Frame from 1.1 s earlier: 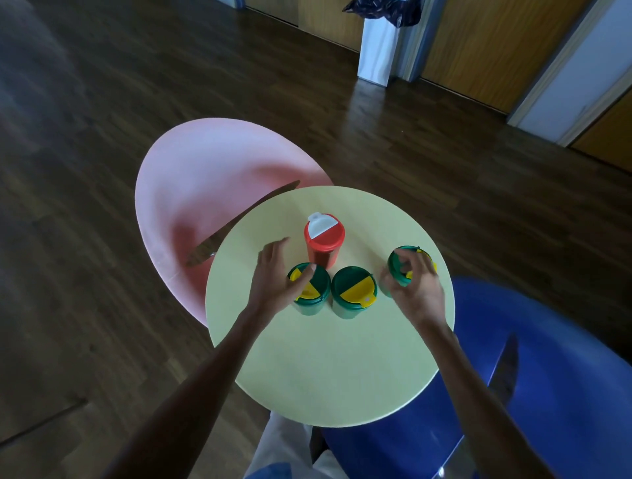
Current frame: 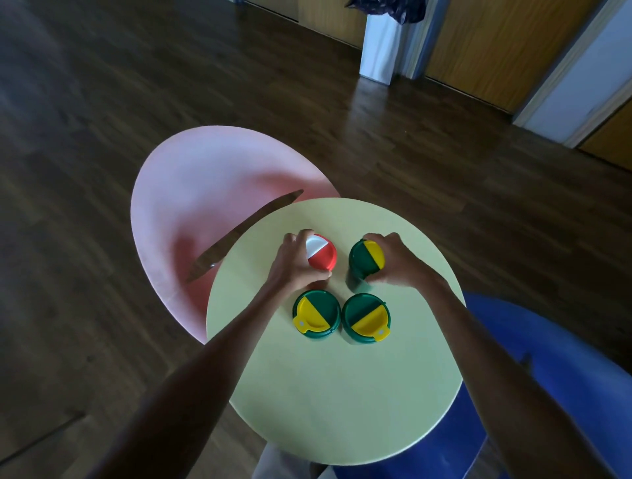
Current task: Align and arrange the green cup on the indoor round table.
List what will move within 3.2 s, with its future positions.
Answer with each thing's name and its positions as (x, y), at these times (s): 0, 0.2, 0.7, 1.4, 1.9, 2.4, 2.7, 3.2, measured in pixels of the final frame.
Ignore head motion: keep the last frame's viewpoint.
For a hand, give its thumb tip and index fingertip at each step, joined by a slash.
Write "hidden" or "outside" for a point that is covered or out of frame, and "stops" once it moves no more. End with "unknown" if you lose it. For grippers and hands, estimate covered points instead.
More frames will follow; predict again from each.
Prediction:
red cup with white flip lid: (320, 256) (319, 259) (323, 262) (319, 268) stops
left hand: (330, 275)/(313, 233) (330, 278)/(310, 238) (332, 282)/(313, 240) (328, 279)/(310, 248) (326, 341)/(302, 297) (325, 339)/(297, 298) stops
right hand: (368, 282)/(363, 237) (363, 289)/(350, 244) (351, 286)/(358, 243) (362, 273)/(377, 242) (356, 345)/(383, 303) (356, 343)/(379, 302) stops

